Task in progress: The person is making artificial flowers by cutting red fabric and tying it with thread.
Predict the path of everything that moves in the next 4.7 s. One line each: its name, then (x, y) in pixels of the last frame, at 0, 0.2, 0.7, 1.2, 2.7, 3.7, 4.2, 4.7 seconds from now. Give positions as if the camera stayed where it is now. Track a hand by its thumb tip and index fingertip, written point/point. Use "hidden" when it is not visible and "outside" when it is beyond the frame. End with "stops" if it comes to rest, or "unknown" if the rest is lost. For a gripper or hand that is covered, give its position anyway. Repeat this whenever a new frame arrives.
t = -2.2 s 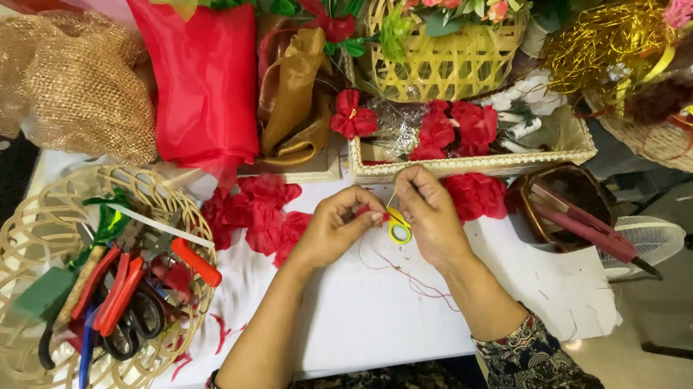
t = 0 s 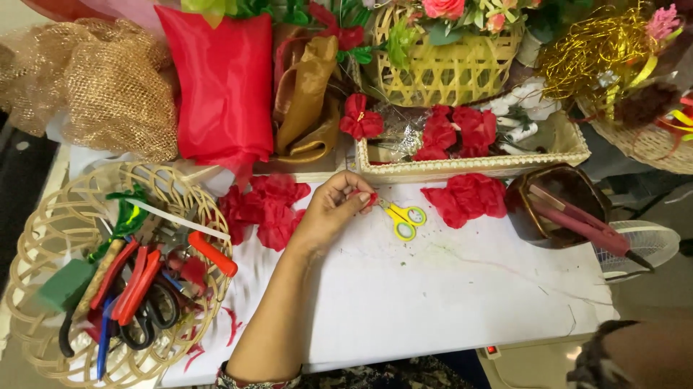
small red fabric petal: (369, 200) (371, 200) (371, 204) (371, 205) (379, 207) (381, 202) (382, 207) (378, 202)
sewing needle with red thread: hidden (421, 182) (389, 180) (389, 194) (395, 191) (402, 181) (404, 178) (392, 195)
left hand: (370, 194)/(370, 187) (370, 197)/(372, 190) (371, 198)/(372, 191) (372, 199)/(372, 194) (388, 215)/(388, 191) (388, 206)/(391, 195) (388, 212)/(390, 202) (380, 203)/(383, 201)
right hand: (689, 307)/(667, 231) (440, 180)/(424, 172) (384, 201)/(385, 196) (404, 180)/(392, 188) (402, 180)/(407, 184) (410, 173)/(414, 179) (412, 174)/(415, 180) (395, 190)/(401, 195)

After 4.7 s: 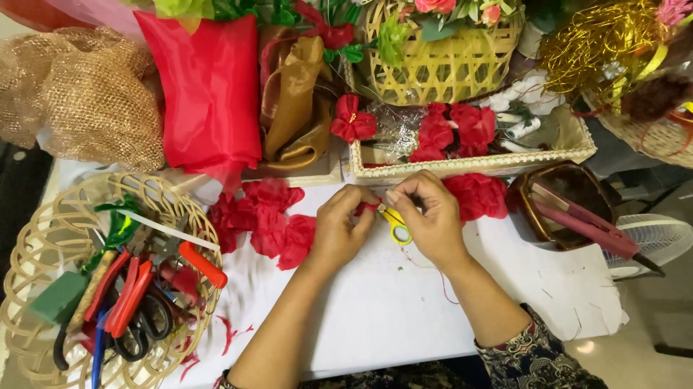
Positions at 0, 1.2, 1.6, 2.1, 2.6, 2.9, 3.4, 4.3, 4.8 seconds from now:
small red fabric petal: (371, 206) (356, 196) (358, 196) (360, 197) (360, 197) (359, 198) (361, 203) (348, 193) (339, 189)
sewing needle with red thread: (386, 199) (369, 203) (369, 202) (371, 203) (372, 203) (370, 203) (374, 203) (365, 200) (342, 176)
left hand: (373, 206)/(377, 205) (363, 196)/(353, 191) (366, 198)/(356, 192) (367, 199)/(360, 195) (365, 199)/(359, 195) (365, 198)/(360, 196) (369, 200)/(364, 200) (352, 190)/(348, 187) (340, 184)/(335, 181)
right hand: (388, 193)/(394, 199) (378, 205)/(374, 197) (378, 208)/(376, 202) (381, 209)/(378, 205) (379, 211)/(377, 205) (380, 212)/(377, 205) (378, 207)/(378, 206) (373, 217)/(375, 216) (399, 192)/(395, 182)

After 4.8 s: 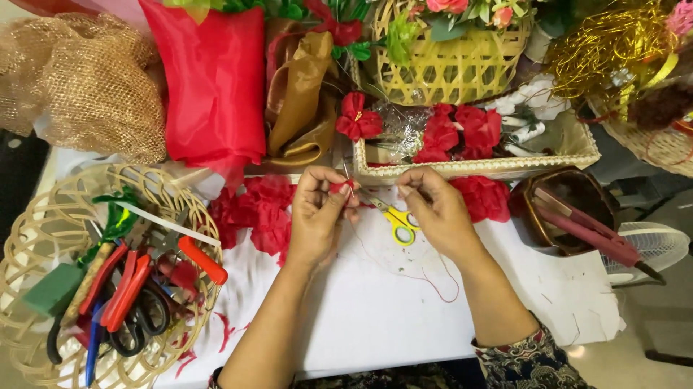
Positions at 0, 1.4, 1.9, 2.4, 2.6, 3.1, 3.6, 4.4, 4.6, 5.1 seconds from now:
small red fabric petal: (343, 188) (359, 200) (358, 195) (354, 193) (354, 193) (361, 200) (364, 200) (365, 204) (366, 204) (359, 202)
sewing needle with red thread: (346, 175) hidden hidden (370, 189) (374, 188) (417, 166) (438, 146) (477, 135) (489, 128) (474, 152)
left hand: (344, 184)/(339, 180) (363, 199)/(362, 192) (361, 196)/(359, 188) (358, 193)/(356, 186) (360, 195)/(359, 187) (367, 200)/(363, 191) (370, 203)/(369, 195) (367, 201)/(362, 188) (367, 204)/(362, 193) (360, 196)/(352, 192)

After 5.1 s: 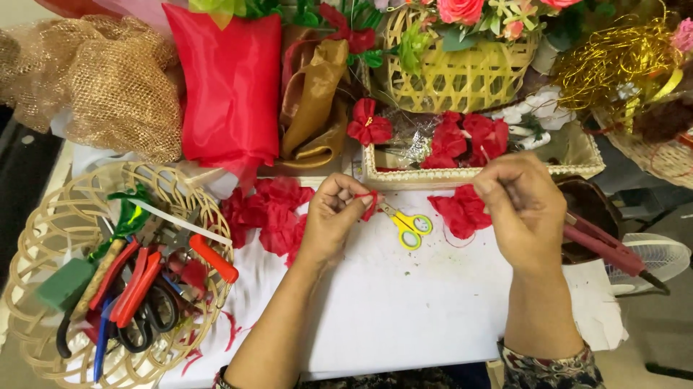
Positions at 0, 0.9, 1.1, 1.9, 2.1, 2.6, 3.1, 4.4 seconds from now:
small red fabric petal: (369, 203) (375, 203) (380, 208) (386, 213) (386, 211) (373, 201) (387, 214) (375, 211)
sewing needle with red thread: (486, 157) (413, 190) (402, 190) (400, 186) (402, 188) (390, 190) (399, 191) (393, 210)
left hand: (371, 198)/(363, 193) (382, 201)/(376, 195) (387, 205)/(384, 199) (390, 206)/(384, 200) (390, 205)/(386, 197) (373, 196)/(369, 189) (389, 211)/(387, 205) (375, 204)/(369, 197)
right hand: (479, 181)/(477, 187) (395, 193)/(396, 192) (389, 199)/(388, 193) (395, 199)/(394, 200) (395, 197)/(395, 200) (396, 189)/(398, 191) (405, 185)/(409, 188) (405, 212)/(404, 208)

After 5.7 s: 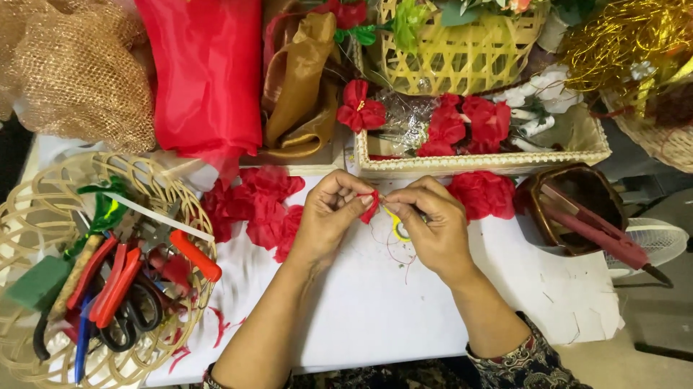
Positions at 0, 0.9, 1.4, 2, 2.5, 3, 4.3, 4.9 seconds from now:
small red fabric petal: (370, 205) (381, 210) (385, 211) (380, 214) (365, 208) stops
sewing needle with red thread: (381, 201) (398, 197) (411, 180) (403, 186) (384, 205) (378, 202) stops
left hand: (372, 198)/(367, 189) (387, 211)/(382, 195) (388, 211)/(384, 198) (385, 211)/(375, 202) (367, 202)/(355, 194) stops
right hand: (391, 201)/(385, 199) (401, 201)/(396, 196) (404, 200)/(400, 201) (397, 205)/(393, 200) (402, 207)/(396, 198) (396, 209)/(384, 201) stops

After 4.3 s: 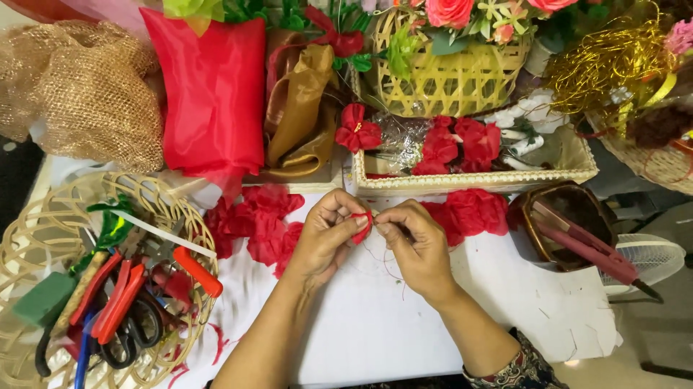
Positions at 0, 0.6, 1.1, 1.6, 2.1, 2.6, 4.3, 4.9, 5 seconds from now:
small red fabric petal: (363, 225) (361, 223) (362, 222) (360, 223) (345, 212) (337, 209) (351, 211) stops
sewing needle with red thread: (374, 221) (373, 221) (373, 220) (372, 221) (378, 222) (456, 277) hidden (363, 230) (380, 217)
left hand: (366, 218)/(358, 212) (363, 217)/(357, 211) (365, 218)/(357, 212) (363, 217)/(355, 211) (346, 205)/(338, 200) (339, 206)/(330, 199) (352, 206)/(345, 198) stops
right hand: (382, 222)/(377, 221) (381, 227)/(379, 216) (379, 225)/(379, 221) (379, 224)/(381, 220) (387, 243)/(391, 241) (524, 267)/(506, 263) (667, 199)/(659, 197) (364, 229)/(363, 225) (387, 211)/(381, 214)

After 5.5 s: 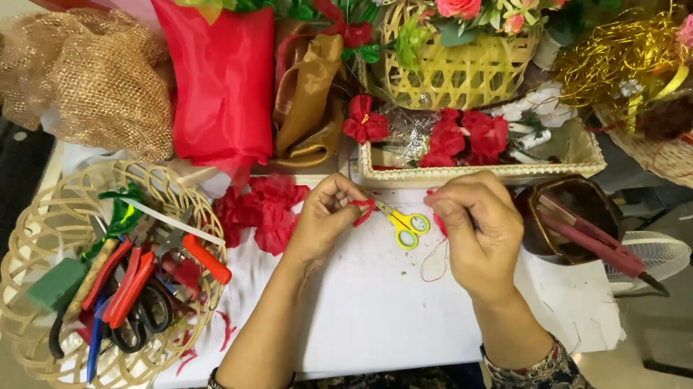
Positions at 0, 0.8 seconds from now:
small red fabric petal: (364, 210) (378, 213)
sewing needle with red thread: (431, 201) (386, 220)
left hand: (366, 209)/(362, 198) (382, 216)/(386, 208)
right hand: (438, 196)/(428, 202) (395, 226)/(386, 227)

